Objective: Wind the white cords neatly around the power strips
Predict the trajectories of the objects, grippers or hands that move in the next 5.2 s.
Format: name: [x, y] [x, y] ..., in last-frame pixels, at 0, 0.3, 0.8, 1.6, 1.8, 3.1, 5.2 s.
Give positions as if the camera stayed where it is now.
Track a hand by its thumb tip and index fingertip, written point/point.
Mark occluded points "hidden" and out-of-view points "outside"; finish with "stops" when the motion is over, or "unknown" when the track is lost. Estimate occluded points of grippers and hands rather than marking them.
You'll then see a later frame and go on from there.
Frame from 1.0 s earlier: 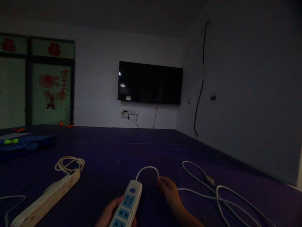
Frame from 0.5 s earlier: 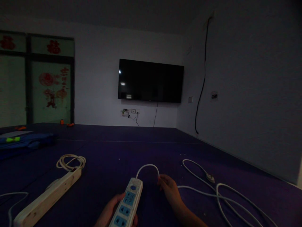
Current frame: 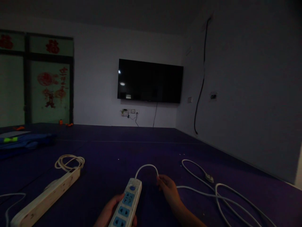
white power strip with blue sockets and cord: [126, 205] [126, 205] [127, 205] [128, 203] [128, 203] [125, 204] [120, 206]
left hand: [127, 192]/[134, 210] [128, 191]/[134, 210] [127, 192]/[134, 210] [126, 194]/[135, 202] [126, 194]/[134, 198] [129, 209]/[122, 185] [199, 210]/[201, 196]
right hand: [157, 176]/[156, 179] [157, 177]/[156, 179] [157, 177]/[155, 179] [156, 179]/[154, 182] [157, 179]/[154, 183] [157, 182]/[154, 184] [139, 201]/[137, 196]

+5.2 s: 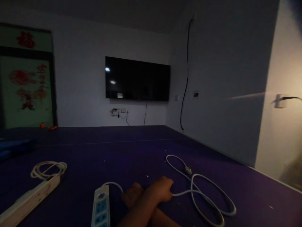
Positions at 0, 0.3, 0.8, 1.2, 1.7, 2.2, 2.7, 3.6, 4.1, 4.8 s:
white power strip with blue sockets and cord: [101, 207] [101, 209] [105, 213] [85, 211] [88, 211] [91, 218] [96, 220] [94, 219] [93, 210] [130, 185]
left hand: [174, 200]/[177, 187] [173, 185]/[175, 186] [113, 128]/[114, 131] [65, 126]/[63, 129] [78, 123]/[77, 125] [107, 124]/[107, 129] [124, 130]/[125, 132] [126, 135]/[126, 143] [67, 118]/[71, 119] [3, 128]/[9, 126]
right hand: [121, 200]/[120, 195] [122, 207]/[120, 203] [130, 197]/[118, 196] [140, 179]/[136, 162] [134, 149]/[133, 150] [128, 126]/[129, 126] [126, 125]/[121, 136] [111, 158]/[109, 166] [115, 160]/[114, 161] [140, 151]/[141, 152]

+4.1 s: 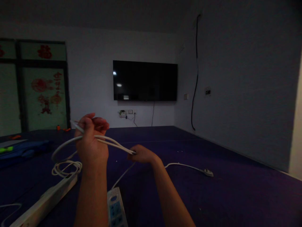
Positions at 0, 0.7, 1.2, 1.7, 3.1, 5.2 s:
white power strip with blue sockets and cord: [116, 209] [149, 186] [146, 193] [145, 196] [145, 199] [150, 196]
left hand: [90, 115]/[93, 116] [38, 125]/[43, 122] [46, 125]/[52, 122] [70, 123]/[75, 121] [79, 120]/[84, 122] unknown
right hand: [130, 159]/[129, 161] [153, 152]/[154, 152] [150, 159]/[153, 162] [149, 164]/[150, 164] [158, 129]/[152, 132] [173, 138]/[169, 143]

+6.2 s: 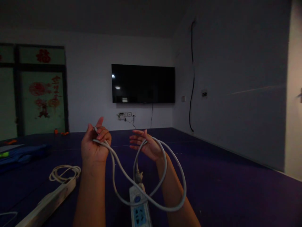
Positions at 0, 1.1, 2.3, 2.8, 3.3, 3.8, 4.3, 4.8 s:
white power strip with blue sockets and cord: [140, 211] [143, 213] [150, 205] [144, 206] [142, 207] [139, 206] [139, 206] [138, 204]
left hand: [90, 126]/[102, 118] [141, 137]/[140, 134] [140, 137]/[141, 134] [148, 150]/[146, 140] [140, 139]/[141, 137] [134, 134]/[134, 133] [137, 136]/[137, 135] [136, 136]/[137, 134]
right hand: [145, 129]/[136, 135] [144, 128]/[132, 134] [161, 125]/[151, 123] [147, 128]/[142, 121] [141, 138]/[141, 126] [144, 140]/[144, 136] [145, 140]/[148, 137] [146, 133]/[142, 141]

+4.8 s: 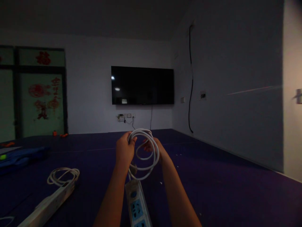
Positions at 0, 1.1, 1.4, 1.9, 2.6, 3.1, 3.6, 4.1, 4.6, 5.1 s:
white power strip with blue sockets and cord: [137, 207] [133, 204] [132, 204] [130, 204] [129, 204] [126, 206] [126, 205] [128, 206] [129, 207] [126, 207]
left hand: [135, 138]/[136, 136] [129, 137]/[129, 141] [127, 137]/[126, 142] [123, 136]/[122, 139] [124, 135]/[123, 139] [120, 135]/[119, 141] [126, 140]/[123, 144] [132, 136]/[125, 151] [127, 138]/[125, 150] [125, 140]/[123, 152]
right hand: [145, 135]/[142, 143] [148, 143]/[131, 146] [137, 161]/[131, 146] [137, 143]/[132, 134] [141, 135]/[142, 131] [136, 165]/[130, 134] [152, 126]/[145, 130] [180, 125]/[174, 127] [204, 119]/[202, 131] [197, 121]/[192, 128]

